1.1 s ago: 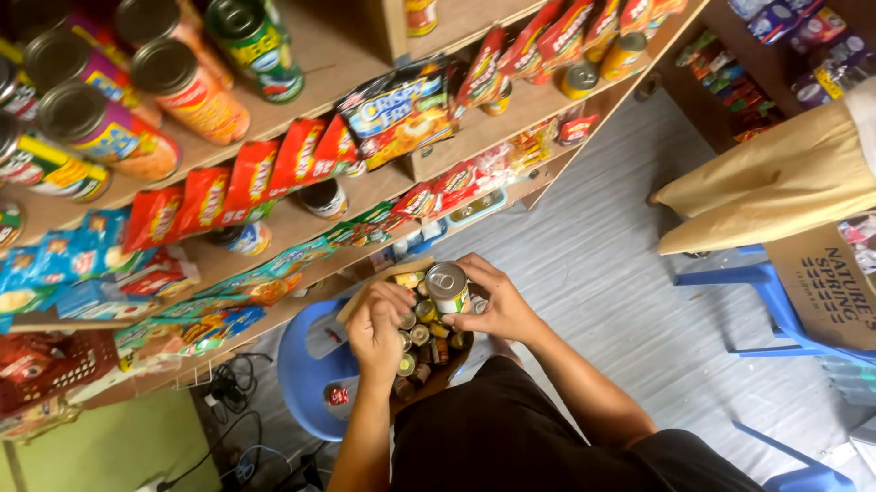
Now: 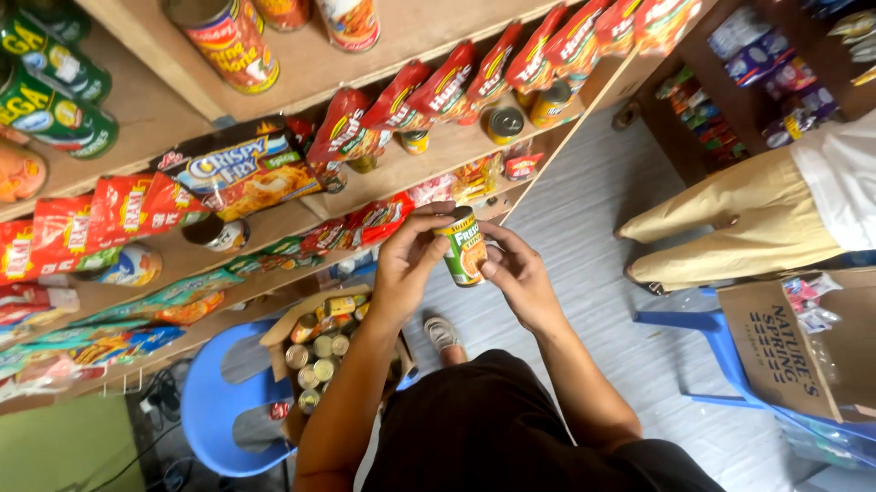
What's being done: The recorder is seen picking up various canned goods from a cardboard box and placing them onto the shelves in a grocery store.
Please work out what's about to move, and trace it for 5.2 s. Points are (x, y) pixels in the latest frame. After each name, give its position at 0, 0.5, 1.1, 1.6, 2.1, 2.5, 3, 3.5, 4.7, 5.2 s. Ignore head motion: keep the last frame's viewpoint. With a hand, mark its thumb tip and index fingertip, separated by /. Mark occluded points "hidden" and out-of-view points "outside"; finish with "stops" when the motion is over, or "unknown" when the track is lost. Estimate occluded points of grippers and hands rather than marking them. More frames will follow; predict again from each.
green Fresca tuna can: (463, 249) (525, 126) outside outside outside outside hidden hidden hidden hidden
can with white, blue and yellow label: hidden hidden hidden hidden hidden hidden hidden hidden (312, 347) (290, 346)
left hand: (447, 240)/(451, 221) (488, 141)/(471, 115) (457, 93)/(436, 59) (459, 94)/(438, 70) (457, 96)/(437, 71) (454, 96)/(433, 66) (430, 223)/(418, 209) (344, 365)/(342, 366) (321, 358)/(303, 338) (287, 353)/(276, 338)
right hand: (483, 262)/(477, 226) (516, 164)/(537, 104) outside outside outside outside (450, 239)/(442, 222) (380, 342)/(383, 342) (309, 387)/(316, 376) (308, 379)/(314, 364)

